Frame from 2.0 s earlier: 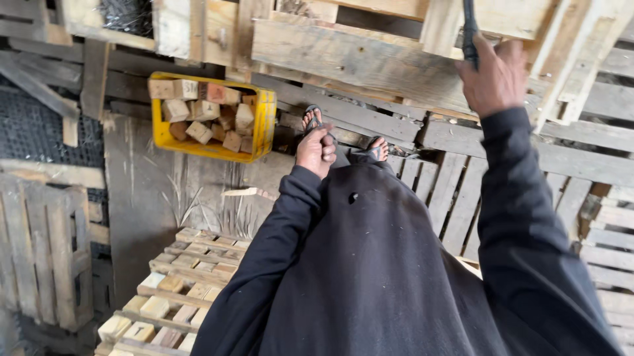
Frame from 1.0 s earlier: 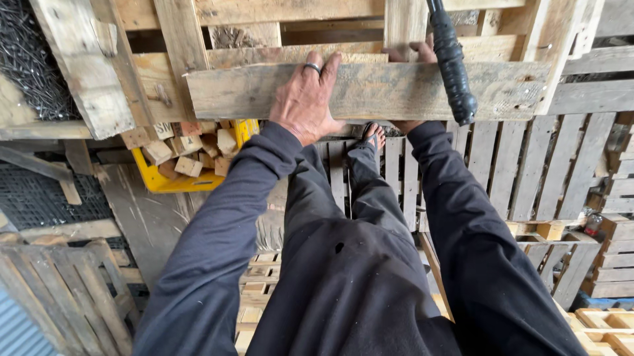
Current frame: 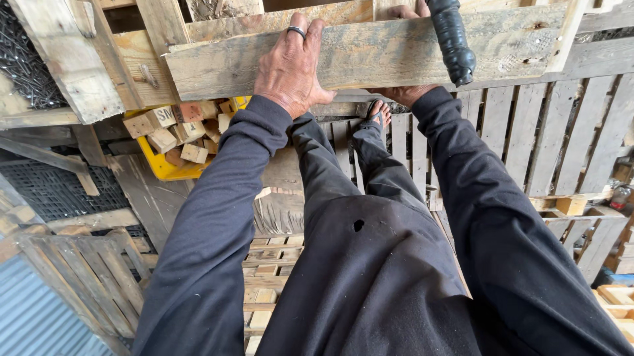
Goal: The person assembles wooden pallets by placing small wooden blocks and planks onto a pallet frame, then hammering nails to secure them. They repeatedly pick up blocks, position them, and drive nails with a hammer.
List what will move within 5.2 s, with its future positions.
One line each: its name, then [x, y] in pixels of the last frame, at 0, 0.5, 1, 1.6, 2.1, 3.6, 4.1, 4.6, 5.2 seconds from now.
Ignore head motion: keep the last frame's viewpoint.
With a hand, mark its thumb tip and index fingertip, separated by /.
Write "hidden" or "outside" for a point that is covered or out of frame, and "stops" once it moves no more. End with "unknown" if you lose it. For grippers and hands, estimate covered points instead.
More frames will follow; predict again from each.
claw hammer with black handle: [448, 22] [448, 22] [448, 22] outside [448, 15] [398, 109] [378, 142] [391, 147] [390, 147]
weathered plank with three blocks: [367, 54] [359, 53] [356, 61] [351, 56] [370, 53] [352, 54] stops
left hand: [331, 95]/[318, 22] [327, 93]/[311, 18] [309, 97]/[295, 24] [318, 94]/[302, 24] [329, 91]/[317, 18] [324, 28]/[327, 23] [325, 31]/[325, 40] [299, 63]/[311, 62] [385, 25]/[380, 20]
right hand: [358, 87]/[373, 32] [376, 126]/[393, 90] [444, 63]/[429, 67] [457, 63]/[439, 72] [477, 61]/[456, 61] [412, 133]/[410, 141] [385, 162]/[381, 168] [399, 149]/[399, 152] [391, 154]/[390, 159]

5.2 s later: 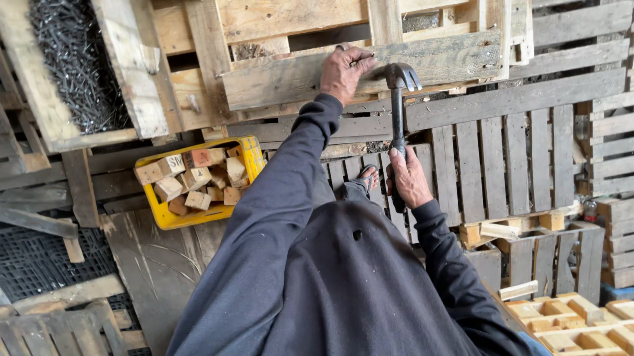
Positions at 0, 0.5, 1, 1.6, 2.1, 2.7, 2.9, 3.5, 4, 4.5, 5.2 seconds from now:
claw hammer with black handle: [398, 129] [408, 132] [444, 102] [577, 192] [610, 174] [410, 100] [408, 110] [394, 122] [385, 138] [374, 137] [464, 160]
left hand: [376, 60]/[372, 57] [380, 75]/[379, 67] [367, 61]/[368, 62] [338, 45]/[343, 48] [340, 40]/[349, 38] [335, 42]/[341, 44] [342, 37]/[346, 37] [318, 61]/[328, 70] [361, 87]/[361, 80] [364, 95]/[366, 89] [329, 64]/[329, 55]
right hand: [394, 152]/[392, 159] [401, 164]/[401, 173] [423, 154]/[419, 155] [471, 164]/[464, 145] [510, 150]/[493, 121] [405, 137]/[406, 143] [401, 143]/[403, 150] [389, 145]/[389, 154] [380, 162]/[378, 171] [372, 168]/[373, 176] [451, 182]/[428, 168]

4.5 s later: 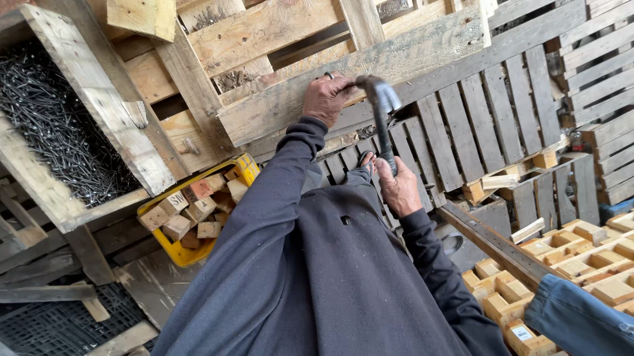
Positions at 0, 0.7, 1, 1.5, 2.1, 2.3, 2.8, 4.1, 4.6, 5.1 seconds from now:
claw hammer with black handle: [382, 133] [500, 152] [388, 119] [382, 137] [380, 113] [368, 28] [357, 5] stops
weathered plank with three blocks: [355, 75] [355, 75] [355, 75] [355, 75] [355, 75] [355, 75] [355, 75] [330, 72] [329, 73] [326, 75]
left hand: [355, 89]/[356, 82] [312, 66]/[310, 57] [310, 64]/[306, 44] [317, 69]/[311, 42] [309, 63]/[305, 40] [298, 50]/[295, 34] [226, 123]/[216, 119] [252, 133]/[225, 84] [245, 126]/[227, 83] [239, 115]/[223, 105]
right hand: [384, 161]/[385, 168] [480, 168]/[451, 157] [396, 149]/[398, 161] [389, 151]/[388, 162] [391, 140]/[393, 150] [388, 69]/[401, 63] [345, 102]/[336, 90] [265, 120]/[249, 105] [269, 124]/[254, 116] [261, 128]/[247, 108]

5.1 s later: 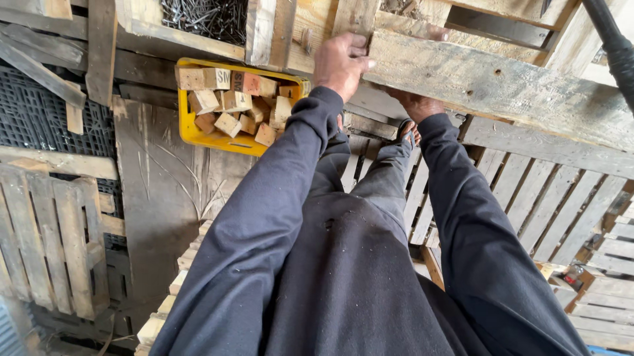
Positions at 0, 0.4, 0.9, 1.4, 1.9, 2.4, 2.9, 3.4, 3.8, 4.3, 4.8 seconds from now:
claw hammer with black handle: [612, 40] [612, 40] [612, 40] [608, 29] [580, 58] [466, 119] [463, 102] [465, 95] outside outside [448, 100]
weathered plank with three blocks: [495, 84] [500, 85] [518, 82] stops
left hand: [376, 59]/[367, 35] [361, 45]/[348, 34] [360, 73]/[360, 67] [382, 66]/[376, 67] [395, 33]/[392, 32] [410, 41]/[407, 33] [414, 37]/[414, 31] outside/[350, 6] outside/[358, 13] [338, 5]/[343, 19] outside
right hand: [375, 85]/[379, 56] [373, 83]/[384, 49] [442, 157]/[439, 143] [598, 57]/[624, 38] [554, 105]/[562, 86] [457, 156]/[460, 153] [465, 131]/[463, 140] [467, 126]/[466, 125] [560, 120]/[575, 76] [603, 122]/[574, 100] [443, 131]/[441, 138]

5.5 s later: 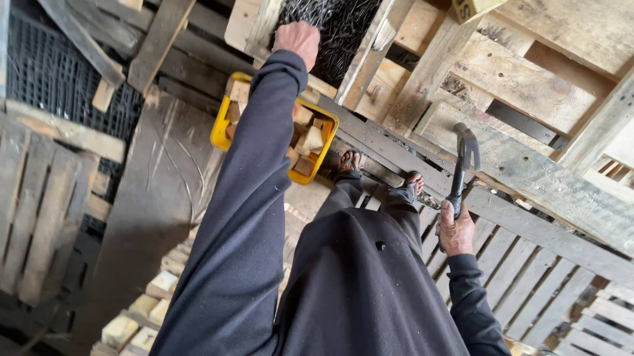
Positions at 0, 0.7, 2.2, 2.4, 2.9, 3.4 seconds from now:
claw hammer with black handle: [459, 178] [450, 181] [484, 207] [485, 209] [457, 189] [477, 186]
left hand: [311, 36]/[307, 40] [301, 31]/[301, 28] [434, 133]/[437, 126] [434, 133]/[440, 129] [437, 137]/[442, 129] [415, 154]/[437, 100]
right hand: [444, 201]/[444, 205] [434, 201]/[432, 204] [459, 231]/[448, 234] [456, 232]/[448, 231] [448, 220]/[443, 225] [466, 216]/[458, 222]

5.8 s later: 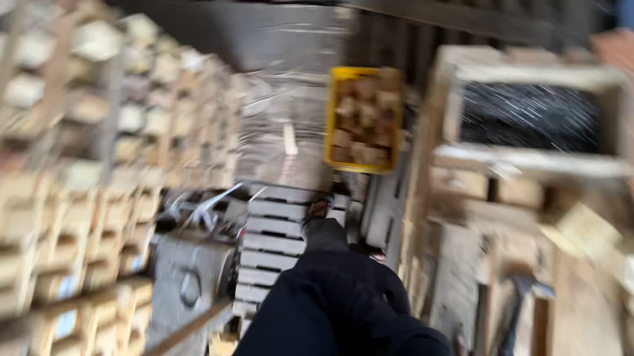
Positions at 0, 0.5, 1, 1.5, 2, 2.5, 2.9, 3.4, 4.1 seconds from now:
weathered plank with three blocks: [458, 287] [384, 208] [297, 115] [192, 3] [156, 40] [143, 101] [87, 107] [137, 134] [174, 129]

